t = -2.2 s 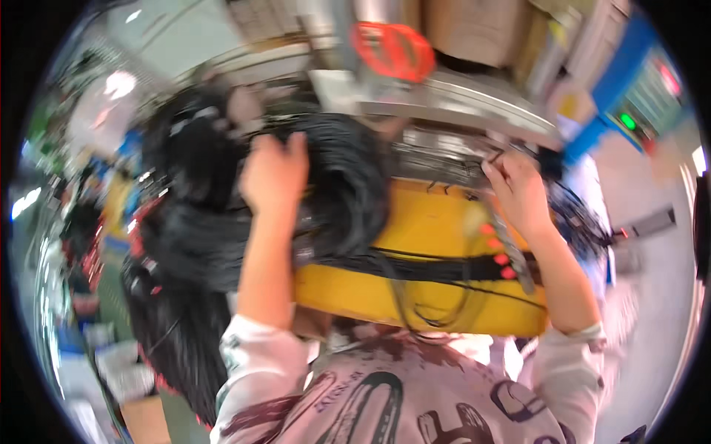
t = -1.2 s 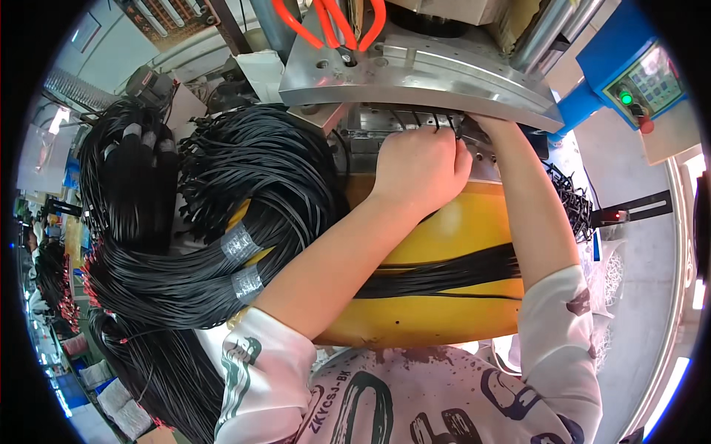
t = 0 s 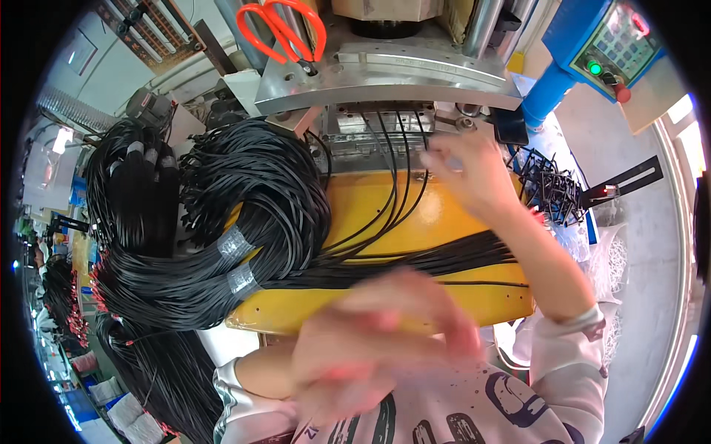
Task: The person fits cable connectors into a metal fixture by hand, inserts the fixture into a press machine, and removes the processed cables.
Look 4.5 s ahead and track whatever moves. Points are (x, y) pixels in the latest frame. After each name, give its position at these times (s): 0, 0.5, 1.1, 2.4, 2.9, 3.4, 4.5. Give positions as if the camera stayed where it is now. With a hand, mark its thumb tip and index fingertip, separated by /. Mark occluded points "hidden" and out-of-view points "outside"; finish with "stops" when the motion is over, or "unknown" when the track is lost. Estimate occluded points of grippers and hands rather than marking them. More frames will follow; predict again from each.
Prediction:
bunch of black cables with red plugs: (444, 256) (444, 256) (444, 256) (444, 256) (455, 251) (440, 226) (446, 245)
tangle of black plastic scraps: (549, 189) (549, 189) (549, 189) (567, 216) hidden hidden hidden
left hand: (397, 393)/(462, 356) outside (327, 312)/(330, 275) (390, 286)/(396, 247) (390, 270)/(392, 254) (382, 235)/(379, 227) (474, 280)/(477, 286)
right hand: (429, 159)/(437, 146) (446, 331)/(443, 309) (476, 311)/(488, 279) (555, 224)/(566, 210) (522, 277)/(539, 258) (499, 224)/(507, 199) (505, 224)/(498, 194)

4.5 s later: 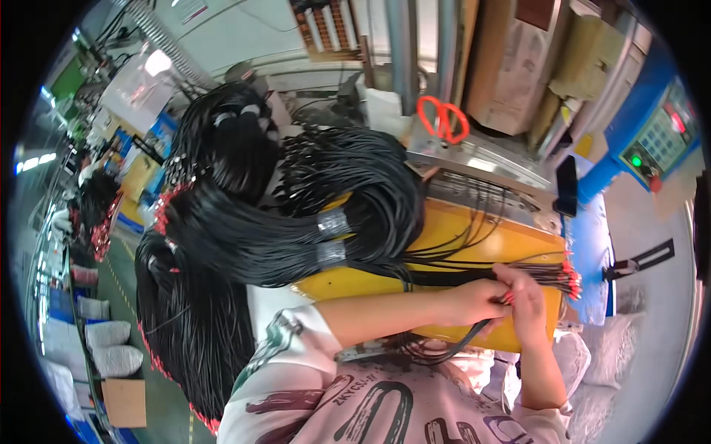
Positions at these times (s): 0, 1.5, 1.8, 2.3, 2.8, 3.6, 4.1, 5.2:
metal fixture bar: hidden (499, 201) (495, 212) (496, 228) (503, 224) (512, 252) (515, 263) (516, 265)
four black cables with red plugs: (484, 220) (484, 220) (484, 220) (484, 220) (484, 220) (484, 220) (469, 211) (400, 195)
four black cables with red plugs: (472, 333) (478, 291) (478, 286) (478, 291) (487, 285) (484, 302) stops
left hand: (511, 307)/(510, 314) (493, 253)/(496, 255) (494, 249)/(494, 252) (488, 242)/(489, 247) (481, 226)/(487, 233) (466, 190)/(460, 189) (473, 212)/(474, 216) (410, 205)/(414, 217)
right hand: (542, 268)/(542, 246) (519, 232)/(513, 214) (507, 243)/(513, 218) (504, 256)/(510, 234) (507, 253)/(507, 235) (523, 268)/(527, 251) (513, 230)/(513, 222) (483, 206)/(488, 194)

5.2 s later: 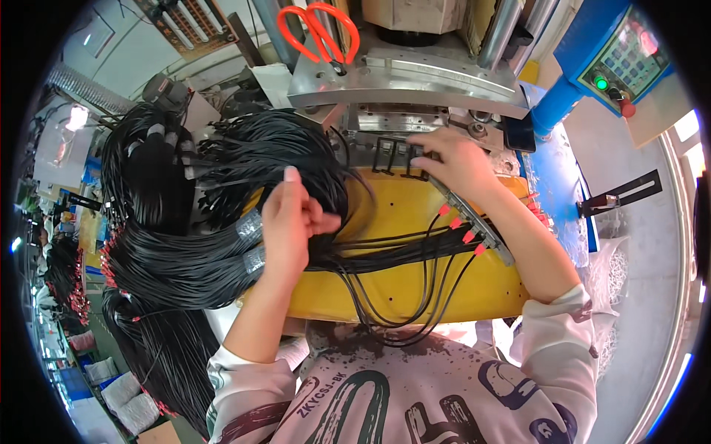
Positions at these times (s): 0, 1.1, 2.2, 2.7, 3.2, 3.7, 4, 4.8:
four black cables with red plugs: (440, 277) (421, 179) stops
bunch of black cables with red plugs: (428, 246) (428, 246) (428, 246) (428, 246) (467, 236) (453, 227) (463, 212) (454, 242)
left hand: (321, 186)/(333, 197) (433, 148)/(419, 150) (311, 304)/(331, 276) (317, 301)/(336, 271) (459, 249)/(456, 236) (412, 231)/(409, 223) (402, 229)/(401, 228) (449, 269)/(452, 271)
right hand: (418, 160)/(421, 144) (445, 95)/(450, 81) (488, 302)/(486, 274) (481, 300)/(488, 268) (476, 265)/(485, 263) (536, 213)/(533, 201) (466, 244)/(474, 218) (458, 251)/(446, 235)

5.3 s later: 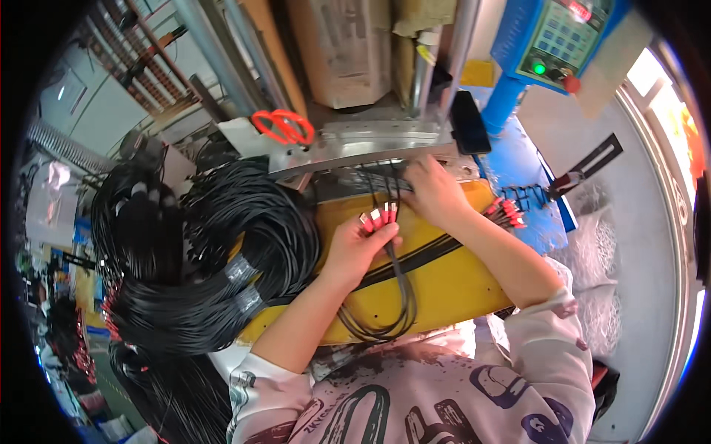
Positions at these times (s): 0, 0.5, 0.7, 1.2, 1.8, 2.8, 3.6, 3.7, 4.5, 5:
metal fixture bar: (387, 181) (378, 167) (394, 172) (395, 185) (395, 202) (393, 195) (402, 208) (426, 212) (436, 226) (436, 227)
four black cables with red plugs: (383, 194) (383, 194) (383, 194) (383, 194) (383, 194) (383, 194) (383, 194) (383, 194) (366, 202) (364, 190)
four black cables with red plugs: (400, 277) (406, 288) (405, 284) (396, 282) (400, 277) (402, 272) (408, 280) (412, 281) stops
left hand: (389, 224)/(392, 213) (405, 234)/(409, 232) (408, 232)/(413, 232) (401, 228)/(407, 227) (388, 218)/(393, 219) (391, 220)/(399, 219) (373, 207)/(385, 210) (351, 188)/(352, 183) (362, 186)/(368, 182) (363, 157)/(372, 157)
right hand: (401, 190)/(413, 174) (417, 192)/(403, 179) (422, 202)/(409, 187) (414, 215)/(414, 184) (416, 228)/(418, 203) (419, 217)/(416, 199) (419, 238)/(417, 223) (444, 227)/(443, 210) (415, 186)/(414, 176) (405, 110)/(404, 113)

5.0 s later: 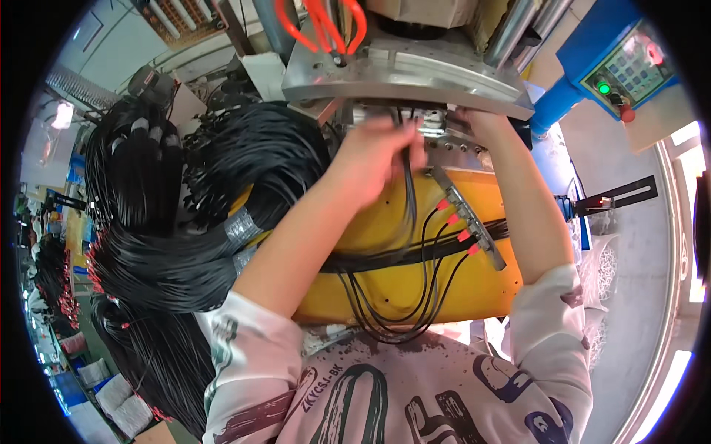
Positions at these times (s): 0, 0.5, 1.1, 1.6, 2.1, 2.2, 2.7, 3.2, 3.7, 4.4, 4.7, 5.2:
metal fixture bar: (467, 218) (467, 218) (468, 208) (444, 109) (429, 102) (425, 101) (402, 92) (402, 92) hidden hidden hidden hidden
four black cables with red plugs: (405, 161) (315, 195) hidden hidden hidden hidden hidden hidden hidden hidden hidden hidden
four black cables with red plugs: (440, 270) (440, 270) (443, 276) (422, 171) (423, 182) (424, 178) (424, 172) stops
bunch of black cables with red plugs: (428, 252) (428, 252) (428, 252) (428, 252) (428, 252) (428, 252) (428, 252) (428, 252) (428, 252) (435, 247) (463, 224) (444, 246)
left hand: (410, 124)/(419, 126) (304, 172)/(320, 191) (455, 274)/(450, 262) (439, 128)/(422, 133) (418, 108)/(386, 82) (417, 112)/(384, 85) (456, 226)/(447, 181) (312, 310)/(325, 281) (312, 307)/(319, 275) (425, 264)/(426, 245) (414, 234)/(408, 228) (410, 271)/(417, 281)
right hand: (456, 85)/(453, 87) (438, 146)/(445, 134) (495, 241)/(500, 232) (440, 78)/(449, 69) (418, 92)/(420, 73) (416, 93)/(420, 73) (430, 128)/(444, 116) (485, 299)/(484, 270) (482, 301)/(488, 273) (476, 277)/(479, 266) (458, 273)/(458, 252) (465, 242)/(455, 233)

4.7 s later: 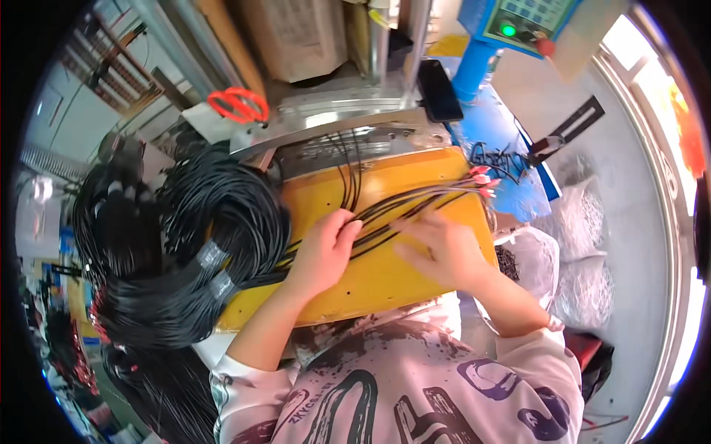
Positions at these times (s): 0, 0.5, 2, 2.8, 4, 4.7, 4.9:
metal fixture bar: hidden hidden (326, 143) (323, 156) (370, 183) (367, 208) (367, 208)
four black cables with red plugs: hidden (433, 262) (327, 234) (330, 233) (358, 246) (344, 265) (344, 265)
bunch of black cables with red plugs: (405, 208) (392, 236) stops
left hand: (361, 228)/(355, 225) (362, 262)/(371, 269) (372, 199)/(380, 202) (364, 196)/(371, 195) (338, 183)/(350, 187) (105, 408)/(75, 352) (99, 417)/(56, 351)
right hand: (415, 255)/(410, 236) (411, 224)/(403, 219) (391, 185)/(385, 157) (391, 193)/(388, 167) (423, 208)/(424, 192) (431, 101)/(458, 84) (433, 100)/(460, 83)

